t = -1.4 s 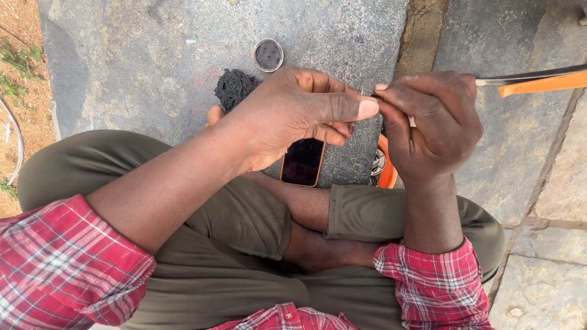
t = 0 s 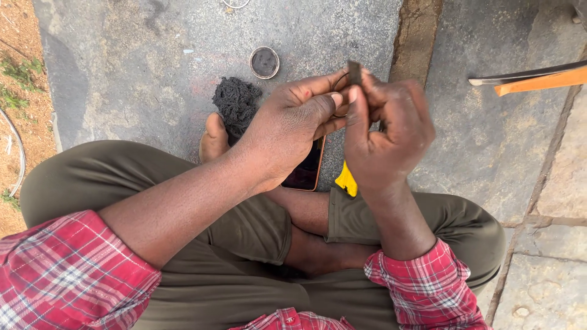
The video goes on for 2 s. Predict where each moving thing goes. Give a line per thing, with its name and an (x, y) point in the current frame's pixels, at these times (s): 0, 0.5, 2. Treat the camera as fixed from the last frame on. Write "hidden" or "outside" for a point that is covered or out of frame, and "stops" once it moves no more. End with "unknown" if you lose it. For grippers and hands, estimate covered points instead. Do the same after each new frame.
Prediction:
utility knife with yellow end: (351, 124) (364, 123) (358, 94)
thin dark wire: (340, 84) (344, 85) (336, 73)

